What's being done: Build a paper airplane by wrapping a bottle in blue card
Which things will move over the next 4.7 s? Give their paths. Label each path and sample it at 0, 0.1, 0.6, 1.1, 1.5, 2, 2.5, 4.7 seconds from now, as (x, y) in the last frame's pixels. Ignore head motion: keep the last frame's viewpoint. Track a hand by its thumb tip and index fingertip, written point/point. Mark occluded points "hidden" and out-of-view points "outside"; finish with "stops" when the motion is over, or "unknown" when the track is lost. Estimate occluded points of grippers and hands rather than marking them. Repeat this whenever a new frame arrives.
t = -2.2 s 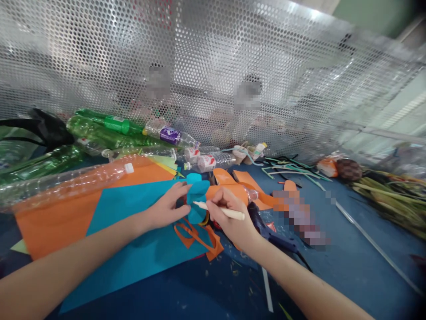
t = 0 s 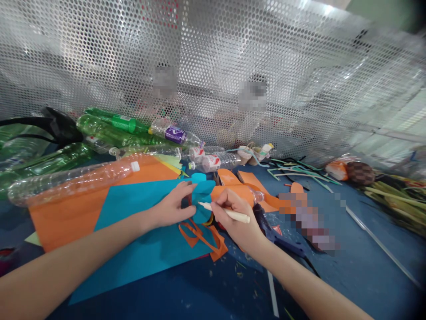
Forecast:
right hand: (211, 204)/(222, 211) (213, 202)/(224, 211) (215, 200)/(226, 210) (214, 201)/(225, 211) (216, 201)/(227, 210) (216, 201)/(228, 210) (215, 202)/(227, 210) (219, 199)/(229, 209)

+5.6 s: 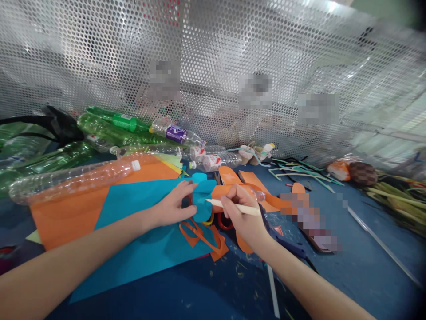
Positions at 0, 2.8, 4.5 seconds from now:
white marker pen: (233, 206) (230, 214) (228, 213)
right hand: (222, 197)/(232, 207) (218, 202)/(230, 212) (215, 203)/(227, 211)

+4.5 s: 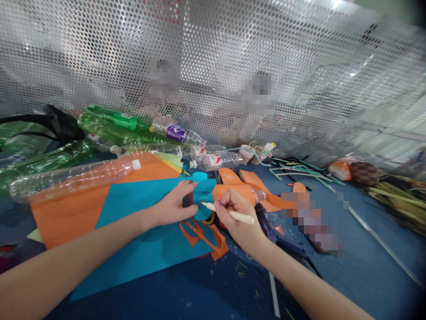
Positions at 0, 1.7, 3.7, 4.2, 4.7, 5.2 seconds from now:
white marker pen: (228, 212) (235, 187) hidden (253, 183) (247, 185) (245, 197)
orange and blue bottle airplane: (231, 192) (219, 190) (214, 178) (208, 193) (187, 194) (179, 188)
left hand: (198, 206)/(207, 190) (197, 184)/(204, 191) (204, 192)/(202, 197) (198, 192)/(202, 181) (205, 205)/(209, 184) (197, 191)/(200, 176)
right hand: (216, 202)/(227, 211) (237, 195)/(227, 199) (245, 171)/(247, 178) (236, 183)/(242, 181) (236, 178)/(240, 182) (234, 186)/(238, 193)

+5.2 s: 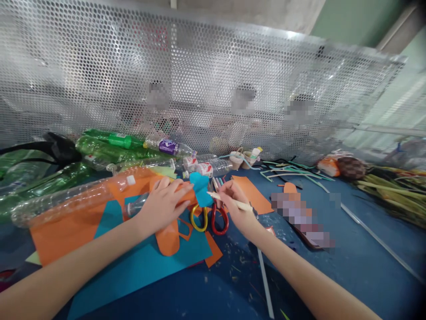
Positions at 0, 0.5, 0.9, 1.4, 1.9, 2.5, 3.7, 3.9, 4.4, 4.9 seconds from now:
white marker pen: (230, 201) (221, 202) (219, 203) (224, 200) (219, 205) (220, 200) (222, 200) (223, 199) (221, 200) (220, 201)
left hand: (188, 200)/(191, 186) (188, 201)/(191, 191) (188, 202)/(196, 193) (188, 201)/(195, 192) (188, 202)/(198, 191) (187, 203)/(195, 192) stops
right hand: (220, 192)/(224, 198) (211, 196)/(215, 200) (208, 198)/(213, 202) (215, 194)/(221, 201) (209, 199)/(216, 204) (210, 195)/(216, 199) (212, 193)/(218, 199) (213, 191)/(219, 198) (212, 193)/(217, 199) (210, 194)/(216, 200)

